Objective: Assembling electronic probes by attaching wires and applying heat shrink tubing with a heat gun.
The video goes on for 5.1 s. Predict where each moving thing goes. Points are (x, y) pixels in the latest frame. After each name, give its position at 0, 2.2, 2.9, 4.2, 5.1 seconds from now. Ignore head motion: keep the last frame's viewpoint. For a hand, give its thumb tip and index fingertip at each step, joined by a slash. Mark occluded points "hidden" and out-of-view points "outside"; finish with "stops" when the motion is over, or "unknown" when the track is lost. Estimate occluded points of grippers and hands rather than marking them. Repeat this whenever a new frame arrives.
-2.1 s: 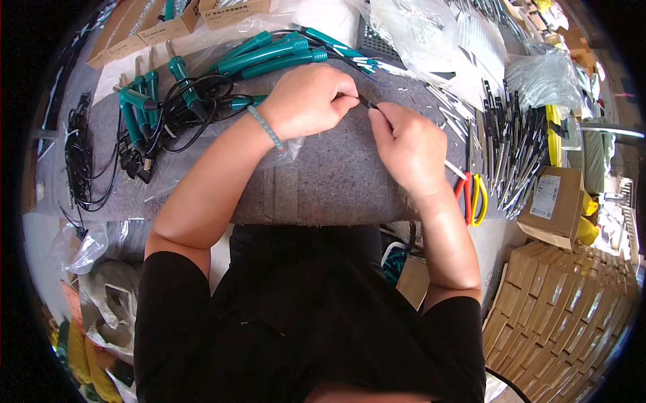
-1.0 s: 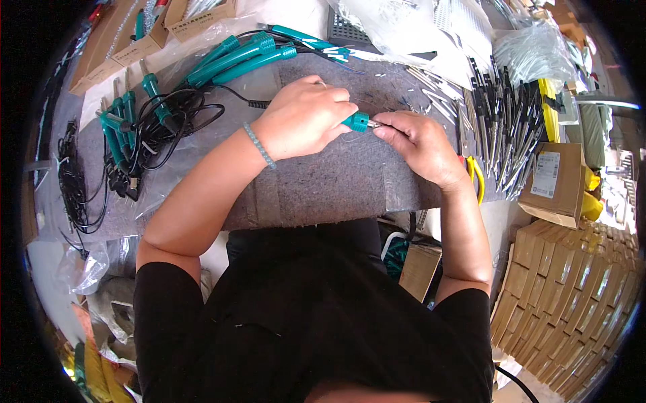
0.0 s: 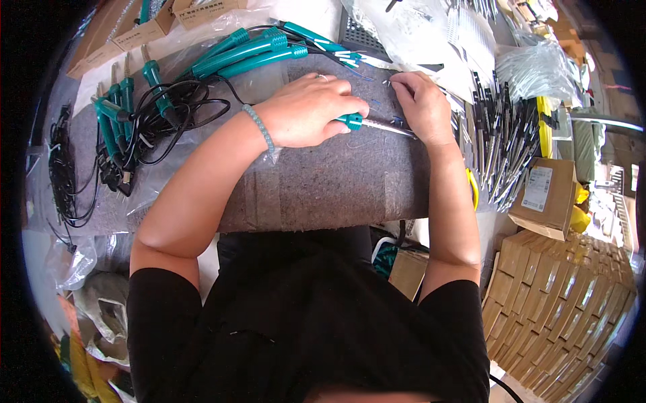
teal soldering iron: (349, 121) (325, 100) (324, 101) (325, 101) (226, 38)
blue electric screwdriver: hidden (426, 11) (416, 16) (403, 19) outside
left hand: (342, 130)/(360, 114) (321, 116)/(336, 96) (320, 115)/(326, 98) (320, 114)/(327, 97) (230, 67)/(241, 49)
right hand: (394, 87)/(394, 82) outside (463, 7)/outside (460, 29)/(354, 4) unknown

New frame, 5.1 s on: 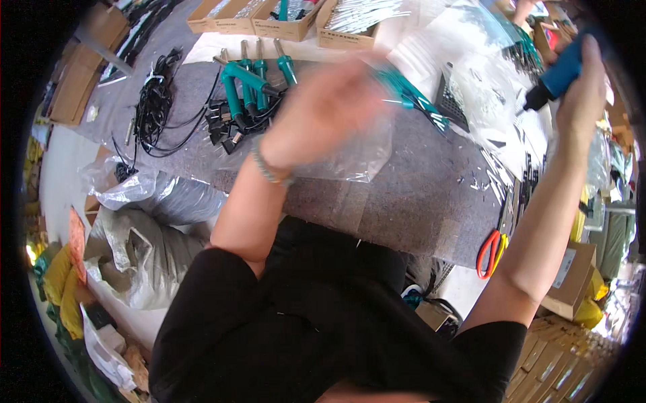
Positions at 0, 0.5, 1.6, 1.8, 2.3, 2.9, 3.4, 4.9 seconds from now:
teal soldering iron: (382, 77) hidden (221, 118) stops
blue electric screwdriver: (561, 73) (432, 30) stops
black power cord with white-sleeved wires: hidden hidden (419, 164) (419, 157) (426, 149) (424, 138) (423, 141) (424, 154)
left hand: (383, 98)/(387, 88) (253, 36)/(238, 35) (416, 166)/(414, 160) (414, 160)/(411, 157) (419, 152)/(414, 151) (418, 152)/(427, 144) (419, 151)/(418, 143) (421, 158)/(423, 153)
right hand: (586, 41)/(566, 36) (434, 120)/(435, 113) (429, 171)/(428, 166) (496, 178)/(497, 175) (520, 208)/(523, 213) (444, 192)/(449, 182) (425, 171)/(431, 163) (433, 164)/(437, 157)

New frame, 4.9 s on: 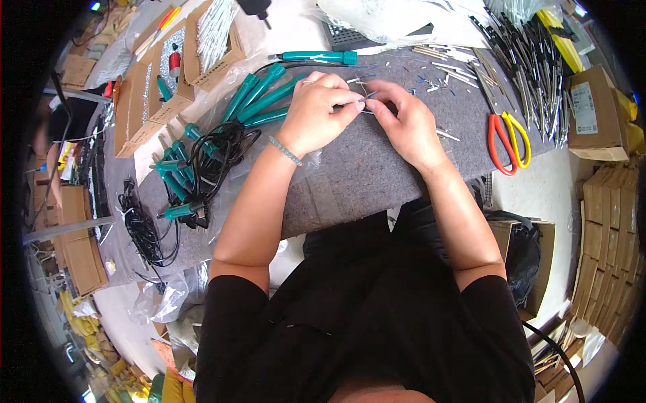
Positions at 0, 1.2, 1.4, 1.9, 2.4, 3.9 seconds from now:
left hand: (357, 107)/(357, 100) (355, 91)/(354, 89) (353, 89)/(352, 87) (354, 91)/(352, 89) (354, 89)/(349, 89) (363, 105)/(357, 99)
right hand: (373, 102)/(373, 92) (370, 102)/(365, 98) (372, 99)/(366, 100) (362, 106)/(370, 103) (365, 106)/(365, 101) (373, 108)/(377, 106)

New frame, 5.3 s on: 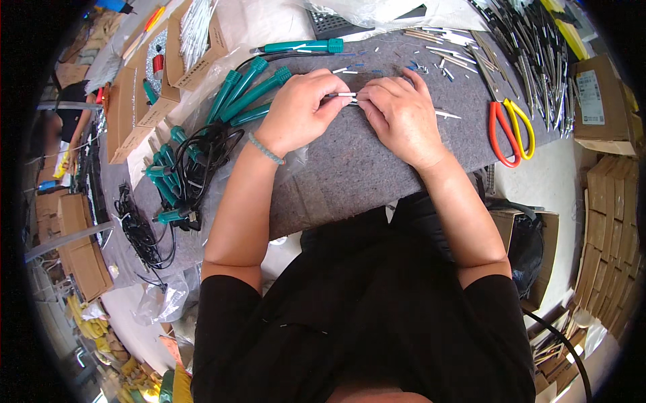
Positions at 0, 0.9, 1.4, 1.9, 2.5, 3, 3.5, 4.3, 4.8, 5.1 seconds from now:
metal heating element with black base: (394, 106) (382, 102) (387, 104) (385, 102) (378, 102) stops
black power cord with white-sleeved wires: (344, 95) (341, 93) (340, 96) (337, 91) (339, 84) stops
left hand: (347, 99)/(342, 98) (331, 105)/(334, 94) (351, 106)/(346, 98) (342, 96)/(346, 88) (340, 76)/(339, 74) (346, 90)/(346, 84) (344, 82)/(342, 81) (338, 80)/(337, 78) (338, 81)/(335, 78) (335, 75)/(331, 72)
right hand: (364, 103)/(365, 98) (369, 105)/(374, 93) (360, 106)/(360, 90) (357, 98)/(358, 91) (350, 87)/(349, 83) (352, 89)/(352, 88) (353, 90)/(350, 90) (346, 92)/(347, 89) (350, 91)/(354, 85) (352, 91)/(352, 88)

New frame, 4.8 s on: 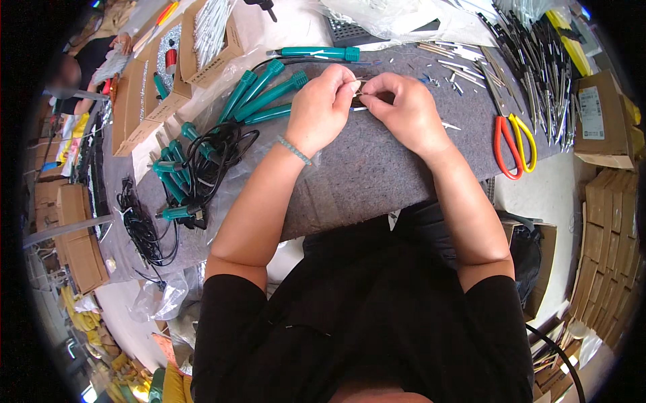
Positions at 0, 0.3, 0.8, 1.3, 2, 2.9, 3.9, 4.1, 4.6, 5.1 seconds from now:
black power cord with white-sleeved wires: (354, 91) (355, 94) (354, 94) (355, 93) (351, 97) (360, 99) (359, 100) (357, 101) (360, 104) (349, 108)
left hand: (352, 89)/(349, 86) (349, 83)/(346, 80) (349, 87)/(348, 83) (350, 88)/(349, 84) (356, 101)/(353, 95) (357, 98)/(359, 92) (359, 96)/(352, 92) (356, 95)/(351, 93) (357, 102)/(352, 97) (362, 114)/(351, 108)
right hand: (364, 100)/(367, 94) (365, 100)/(365, 97) (362, 102)/(364, 99) (368, 103)/(370, 98) (368, 100)/(370, 86) (383, 86)/(386, 89) (369, 107)/(370, 90) (371, 105)/(372, 98) (376, 108)/(375, 103) (511, 125)/(522, 114)

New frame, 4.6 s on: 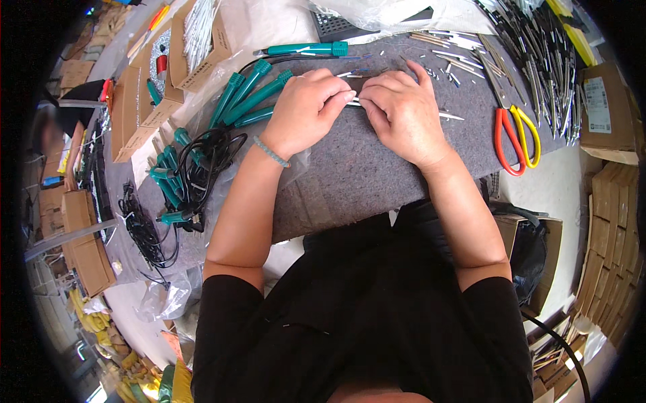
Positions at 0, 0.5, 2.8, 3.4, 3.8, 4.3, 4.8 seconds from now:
metal heating element with black base: (394, 106) (394, 107) (388, 95) (393, 94) (393, 97) (390, 99) (378, 125)
black power cord with white-sleeved wires: (351, 100) (340, 104) (346, 92) (345, 86) (345, 87) (340, 88) (344, 125)
red-handled scissors: (504, 121) (500, 120) (473, 120) stops
left hand: (348, 98)/(343, 93) (354, 110)/(342, 104) (348, 98)/(353, 98) (340, 93)/(343, 91) (342, 91)/(340, 86) (338, 93)/(338, 92) (339, 124)/(346, 125)
right hand: (367, 103)/(366, 98) (513, 117)/(525, 105) (464, 119)/(482, 105) (364, 96)/(364, 83) (360, 94)/(367, 88) (359, 95)/(370, 93) (365, 135)/(360, 131)

